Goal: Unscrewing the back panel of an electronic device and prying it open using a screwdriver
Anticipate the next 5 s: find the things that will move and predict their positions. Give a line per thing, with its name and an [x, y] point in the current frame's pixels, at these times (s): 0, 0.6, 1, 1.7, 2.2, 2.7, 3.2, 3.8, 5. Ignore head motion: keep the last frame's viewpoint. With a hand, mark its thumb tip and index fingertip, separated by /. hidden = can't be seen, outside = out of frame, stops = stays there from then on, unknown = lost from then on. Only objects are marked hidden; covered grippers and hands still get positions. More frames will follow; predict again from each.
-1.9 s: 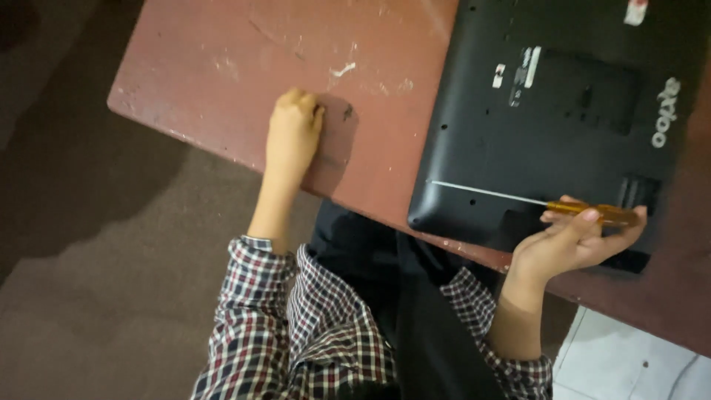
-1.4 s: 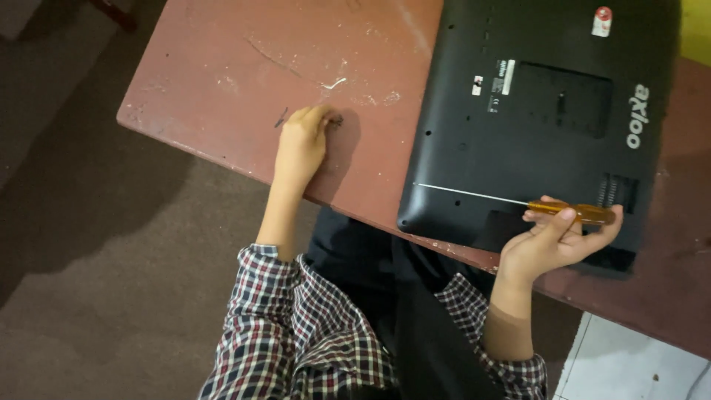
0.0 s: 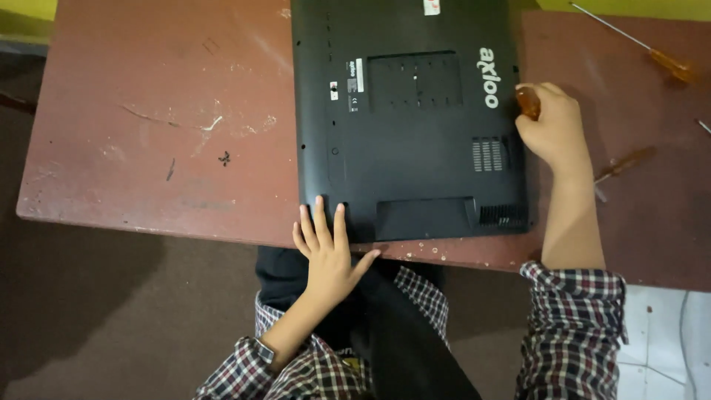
black Axioo all-in-one computer: [409, 83] [428, 138] [472, 143] [453, 126] [407, 98] [408, 114] [408, 122] [367, 105] [369, 183]
long orange-handled screwdriver: [530, 106] [529, 197] [540, 236] [463, 254] [564, 221] [637, 293] [630, 217] [584, 177] [554, 251]
left hand: [380, 249]/[342, 207] [336, 248]/[311, 213] [345, 211]/[336, 133] [391, 233]/[369, 177] [309, 187]/[283, 128] [295, 212]/[257, 150] [296, 215]/[258, 153] [274, 202]/[236, 150] [247, 270]/[212, 235]
right hand: [532, 118]/[516, 90] [526, 205]/[529, 177] [529, 244]/[540, 220] [458, 261]/[456, 231] [555, 235]/[560, 183] [621, 277]/[669, 242] [620, 212]/[620, 181] [569, 177]/[557, 140] [544, 225]/[559, 218]

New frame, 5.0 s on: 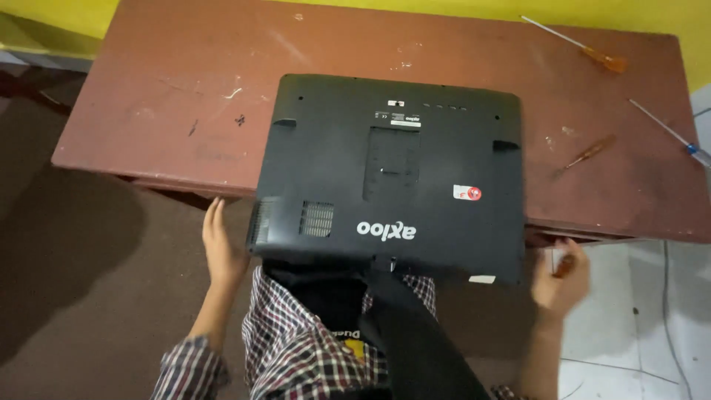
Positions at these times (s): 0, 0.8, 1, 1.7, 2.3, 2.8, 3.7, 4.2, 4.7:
black Axioo all-in-one computer: [391, 176] [436, 204] [499, 124] [499, 166] [555, 119] stops
long orange-handled screwdriver: [564, 267] hidden hidden [669, 132] [679, 185] [625, 120] hidden hidden hidden
blue-handled flat screwdriver: [673, 134] [673, 134] [673, 134] [673, 134] [673, 134] [673, 134] outside [680, 315] [657, 325]
left hand: [257, 242]/[231, 199] [271, 170]/[289, 158] [329, 90]/[311, 81] [391, 73]/[367, 82] [416, 101]/[402, 43] unknown
right hand: [558, 241]/[574, 235] [660, 273]/[651, 261] outside/[702, 185] [637, 130]/[649, 145] [701, 137]/[701, 134] [674, 128]/outside outside [593, 298]/[599, 288] [581, 307]/[585, 296]

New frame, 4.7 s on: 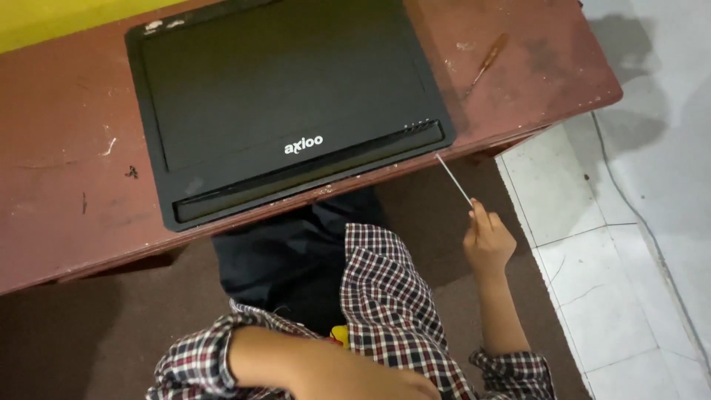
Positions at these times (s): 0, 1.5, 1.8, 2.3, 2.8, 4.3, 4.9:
black Axioo all-in-one computer: [287, 98] [274, 97] [275, 94] [273, 95] [275, 97] [270, 105] [275, 110]
blue-handled flat screwdriver: [470, 202] [410, 185] [408, 185] [405, 177] [393, 174] [374, 202] [346, 191]
right hand: [474, 213]/[473, 201] [448, 219]/[436, 195] [446, 219]/[430, 196] [431, 213]/[423, 191] [412, 210]/[412, 190] [411, 232]/[393, 209] [381, 210]/[379, 194]

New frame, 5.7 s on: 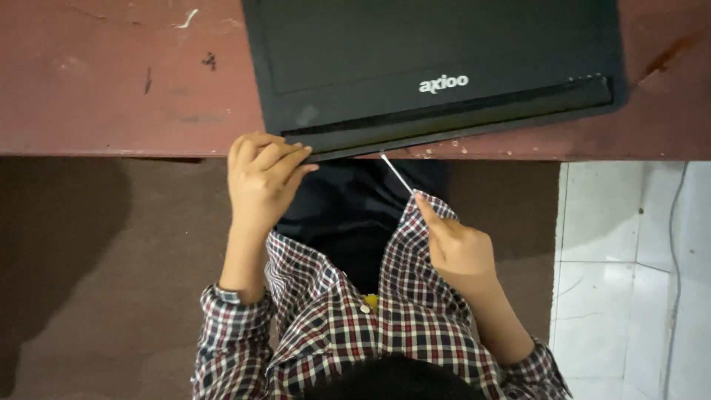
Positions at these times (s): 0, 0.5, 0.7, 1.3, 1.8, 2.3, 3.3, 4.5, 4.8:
black Axioo all-in-one computer: [431, 39] [433, 37] [433, 38] [434, 38] [432, 38] [430, 33] [428, 32] [473, 17] [445, 8]
blue-handled flat screwdriver: [416, 196] [421, 193] [421, 193] [422, 194] [405, 185] [400, 175] [366, 184] [613, 111] [620, 68]
left hand: [316, 164]/[308, 151] [322, 154]/[314, 149] [322, 154]/[314, 148] [320, 154]/[310, 149] [322, 155]/[312, 150] [309, 157]/[298, 141] [311, 147]/[300, 141] [385, 203]/[382, 183] [456, 213]/[452, 193]
right hand: [437, 226]/[418, 197] [441, 226]/[423, 196] [441, 226]/[424, 196] [440, 226]/[424, 196] [420, 211]/[404, 184] [410, 192]/[398, 173] [387, 209]/[365, 182] [596, 121]/[582, 124] [607, 91]/[590, 89]

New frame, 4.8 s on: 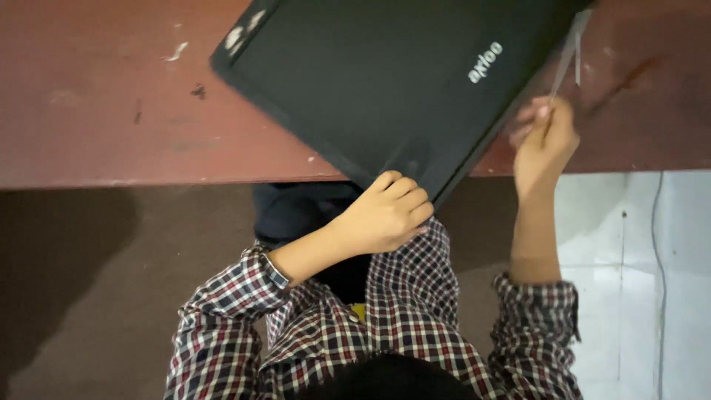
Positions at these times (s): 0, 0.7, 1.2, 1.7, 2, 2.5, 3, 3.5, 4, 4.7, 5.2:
black Axioo all-in-one computer: [400, 50] [371, 79] [371, 80] [366, 83] [366, 85] [367, 75] [378, 63] [371, 60] [377, 21] [383, 33] [386, 37]
blue-handled flat screwdriver: [554, 91] [447, 217] [441, 218] [432, 213] [408, 204] [446, 206] [493, 152] [525, 104] [558, 72] [548, 89] [572, 91]
left hand: [427, 228]/[422, 210] [407, 205]/[398, 199] [404, 199]/[395, 198] [406, 206]/[398, 193] [409, 195]/[408, 173] [408, 193]/[408, 175] [414, 193]/[412, 178] [385, 200]/[386, 185] [363, 209]/[364, 194] [404, 166]/[399, 165] [408, 171]/[397, 169]
right hand: [546, 110]/[532, 109] [466, 235]/[449, 219] [463, 236]/[443, 218] [454, 231]/[433, 213] [412, 214]/[404, 197] [470, 223]/[448, 202] [493, 181]/[495, 153] [530, 142]/[528, 102] [571, 109]/[559, 71] [552, 119]/[550, 89] [576, 118]/[570, 92]

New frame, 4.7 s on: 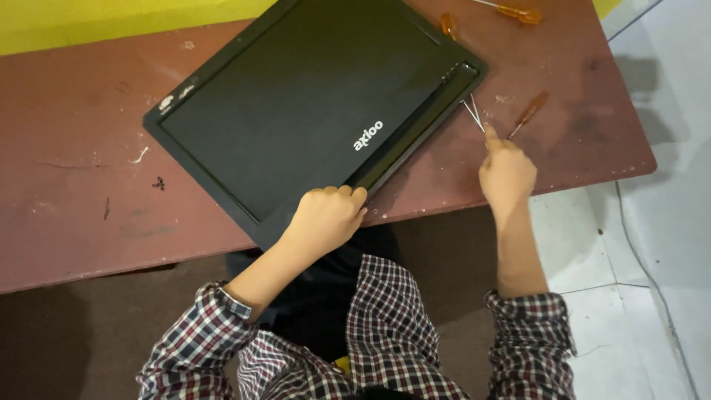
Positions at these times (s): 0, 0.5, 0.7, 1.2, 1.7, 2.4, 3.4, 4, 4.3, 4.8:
black Axioo all-in-one computer: [317, 106] [319, 108] [316, 105] [323, 106] [319, 115] [308, 114] [359, 138] [342, 158] [337, 160] [353, 177]
blue-handled flat screwdriver: [484, 130] [505, 129] [508, 122] [494, 111] [502, 112] [501, 110] [420, 268] [427, 270] [435, 263] [421, 267]
left hand: [356, 209]/[349, 209] [359, 214]/[348, 212] [357, 212]/[347, 212] [359, 215]/[349, 214] [343, 225]/[338, 222] [335, 234]/[323, 226] [392, 245]/[382, 252] [371, 236]/[366, 239] [402, 228]/[400, 224] [420, 228]/[418, 216]
right hand: [494, 154]/[487, 130] [515, 150]/[506, 129] [518, 144]/[510, 121] [502, 135]/[496, 107] [512, 129]/[498, 108] [518, 131]/[499, 103] [431, 283]/[422, 267] [434, 279]/[428, 265] [437, 278]/[436, 271] [425, 286]/[422, 266]

